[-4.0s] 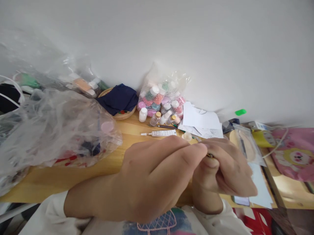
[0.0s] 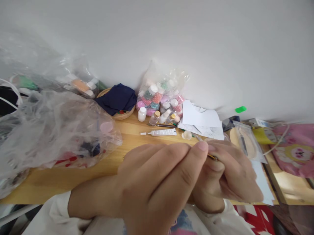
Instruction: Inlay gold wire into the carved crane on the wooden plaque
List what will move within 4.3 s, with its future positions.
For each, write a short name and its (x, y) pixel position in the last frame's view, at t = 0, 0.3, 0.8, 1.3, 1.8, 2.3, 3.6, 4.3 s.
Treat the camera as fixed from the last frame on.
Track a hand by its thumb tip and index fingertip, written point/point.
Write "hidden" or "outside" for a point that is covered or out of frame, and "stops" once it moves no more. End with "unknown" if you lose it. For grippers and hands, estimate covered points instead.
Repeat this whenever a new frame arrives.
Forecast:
black tweezers: hidden hidden hidden (232, 189) (227, 182) (221, 176) (170, 155) (169, 154)
short piece of gold wire: hidden hidden hidden (201, 146) (199, 143) (194, 139) (162, 155) (161, 153)

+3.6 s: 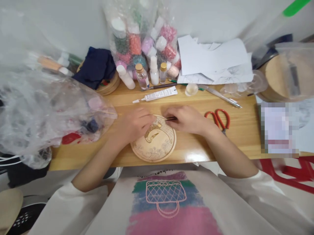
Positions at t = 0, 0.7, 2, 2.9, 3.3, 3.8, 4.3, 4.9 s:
round wooden crane plaque: (154, 138) (154, 138) (154, 138) (163, 139) stops
right hand: (167, 121)/(166, 120) (168, 122)/(165, 120) (169, 121)/(165, 118) (166, 119)/(164, 121) (161, 121)/(165, 124) (161, 122)/(166, 124) (163, 121)/(169, 124) (161, 117)/(172, 120)

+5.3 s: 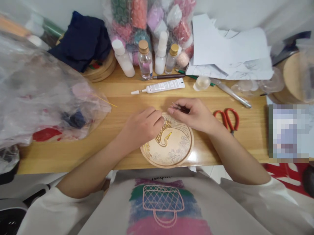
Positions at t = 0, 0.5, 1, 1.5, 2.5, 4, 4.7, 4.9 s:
black tweezers: (183, 108) (191, 104) (196, 102) (200, 99) (203, 94) (208, 92) (225, 90) (233, 105)
right hand: (168, 110)/(175, 114) (188, 89)/(181, 94) (191, 92)/(181, 87) (184, 97)/(183, 83) (186, 93)/(184, 82) (189, 92)/(186, 84) (248, 49)/(199, 81) (210, 88)/(206, 93)

